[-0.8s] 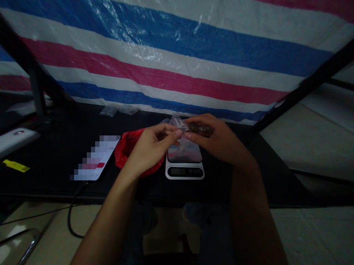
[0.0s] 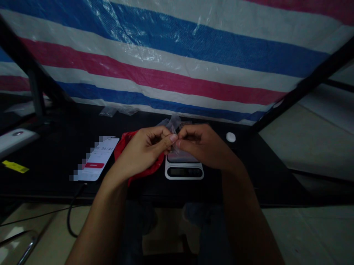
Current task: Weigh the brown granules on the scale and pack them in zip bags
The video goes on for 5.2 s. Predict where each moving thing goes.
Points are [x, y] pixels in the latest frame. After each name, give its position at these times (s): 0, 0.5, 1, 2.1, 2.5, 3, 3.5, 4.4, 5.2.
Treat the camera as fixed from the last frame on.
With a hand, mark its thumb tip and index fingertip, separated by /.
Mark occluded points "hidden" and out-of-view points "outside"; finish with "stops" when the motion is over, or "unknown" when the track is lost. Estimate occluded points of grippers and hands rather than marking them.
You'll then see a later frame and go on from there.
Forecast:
small clear zip bag: [175, 138] [170, 137] [146, 128] [138, 139] [138, 137] [141, 129] [210, 137] [217, 141] [217, 141]
small clear zip bag: [202, 127] [202, 127] [202, 127] [202, 127] [202, 127] [202, 127] [202, 127] [202, 117] [144, 131]
left hand: [184, 138]/[172, 150] [179, 155]/[171, 128] [146, 143]/[143, 124] [145, 141]/[141, 123] [146, 140]/[141, 121] [141, 133]/[131, 109] [143, 132]/[139, 119] [154, 132]/[151, 131] [149, 129]/[146, 144]
right hand: [176, 143]/[180, 149] [182, 137]/[186, 143] [169, 136]/[170, 140] [139, 159]/[147, 127] [139, 156]/[146, 126] [150, 145]/[154, 119] [210, 138]/[216, 126] [212, 117]/[210, 118] [149, 142]/[150, 146]

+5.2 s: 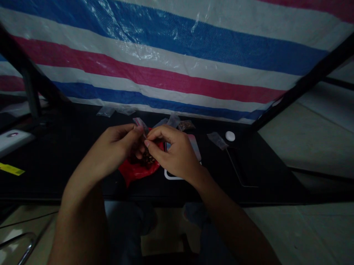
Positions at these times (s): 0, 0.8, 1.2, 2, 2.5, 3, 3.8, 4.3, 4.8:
small clear zip bag: [217, 141] [217, 141] [217, 141] [208, 135] [205, 137] stops
small clear zip bag: [142, 131] [154, 140] [153, 139] [136, 143] [137, 146] [134, 147] [131, 149] [129, 136] [137, 135]
left hand: [148, 129]/[145, 144] [153, 141]/[146, 155] [160, 157]/[153, 124] [147, 148]/[140, 137] [142, 149]/[142, 142] [136, 154]/[140, 134] [135, 156]/[137, 138] [135, 140]/[134, 121] [142, 138]/[142, 124]
right hand: [148, 142]/[148, 146] [155, 145]/[161, 148] [161, 139]/[167, 144] [209, 133]/[211, 135] [146, 149]/[139, 133] [144, 150]/[136, 139] [145, 148]/[142, 149] [137, 151]/[137, 125] [138, 150]/[140, 125]

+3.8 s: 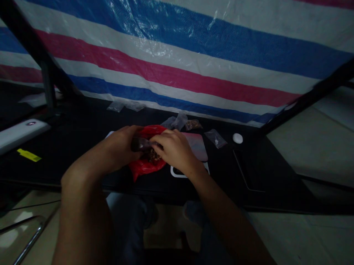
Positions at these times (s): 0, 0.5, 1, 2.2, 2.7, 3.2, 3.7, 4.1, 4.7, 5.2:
small clear zip bag: [142, 144] [143, 131] [151, 130] [192, 110] [210, 138] [219, 146] stops
small clear zip bag: [194, 125] [194, 125] [194, 125] [194, 125] [194, 125] [201, 123] [210, 120] [192, 116] [166, 132] [165, 139]
left hand: [143, 151]/[145, 134] [146, 136]/[145, 117] [153, 134]/[152, 120] [150, 129]/[147, 116] [159, 149]/[164, 147] [156, 148]/[163, 146] [164, 130]/[163, 131] [177, 122]/[174, 127] [167, 131]/[160, 134] [169, 137]/[163, 142]
right hand: [154, 144]/[150, 145] [146, 147]/[147, 121] [147, 146]/[150, 122] [186, 126]/[191, 107] [209, 131]/[211, 120] unknown

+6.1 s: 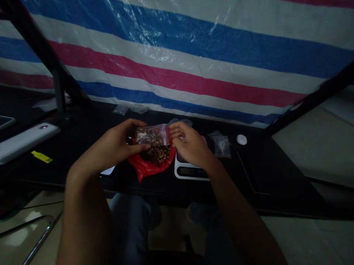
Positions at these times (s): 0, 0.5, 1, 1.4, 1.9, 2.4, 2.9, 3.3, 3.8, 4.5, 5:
small clear zip bag: [152, 135] [147, 139] [149, 137] [149, 135] [153, 133] [163, 121] [211, 126] [208, 133] stops
left hand: [152, 144]/[148, 130] [146, 143]/[148, 129] [149, 140]/[150, 120] [151, 136]/[153, 118] [155, 135]/[159, 116] [155, 130]/[153, 107] [164, 154]/[170, 145] [158, 150]/[164, 146] [154, 148]/[160, 146] [151, 147]/[158, 146] [152, 145]/[157, 145]
right hand: [172, 139]/[166, 132] [154, 149]/[151, 127] [153, 149]/[153, 126] [152, 147]/[153, 123] unknown

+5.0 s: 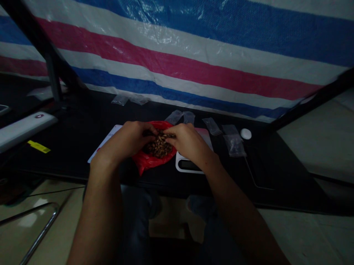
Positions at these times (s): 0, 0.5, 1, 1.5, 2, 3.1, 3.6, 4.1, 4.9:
pinch of brown granules: [165, 136] [202, 130] [202, 132] [199, 132] [199, 131] hidden [194, 137] stops
left hand: [153, 137]/[158, 137] [152, 137]/[159, 137] [155, 137]/[160, 137] [155, 138]/[161, 137] [155, 137]/[163, 135] [155, 136]/[163, 135] [158, 136]/[165, 134] [181, 132]/[186, 131] [199, 135]/[205, 137]
right hand: [167, 139]/[162, 142] [196, 132]/[189, 132] [201, 134]/[192, 136] [197, 136]/[191, 134] [196, 134]/[188, 130] [183, 134]/[180, 140] [199, 132]/[194, 135] [201, 128]/[194, 127] [204, 136]/[203, 139]

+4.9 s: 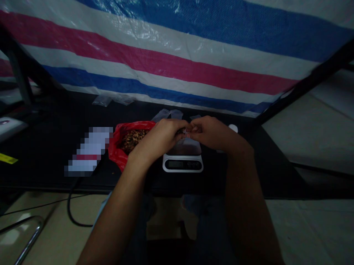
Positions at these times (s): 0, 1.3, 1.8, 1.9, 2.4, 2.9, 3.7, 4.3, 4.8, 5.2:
left hand: [184, 134]/[190, 135] [182, 131]/[194, 129] [180, 129]/[188, 129] [175, 132]/[180, 133] [172, 136]/[173, 138] [173, 128]/[178, 128] [141, 148]/[149, 141] [143, 140]/[151, 139] [141, 141]/[146, 141] [149, 136]/[153, 135]
right hand: [190, 134]/[189, 138] [189, 132]/[189, 136] [189, 133]/[185, 136] [189, 133]/[185, 136] [189, 131]/[185, 132] [187, 129]/[184, 130] [144, 148]/[141, 141] [154, 138]/[149, 142] [177, 130]/[173, 133] [180, 133]/[174, 135]

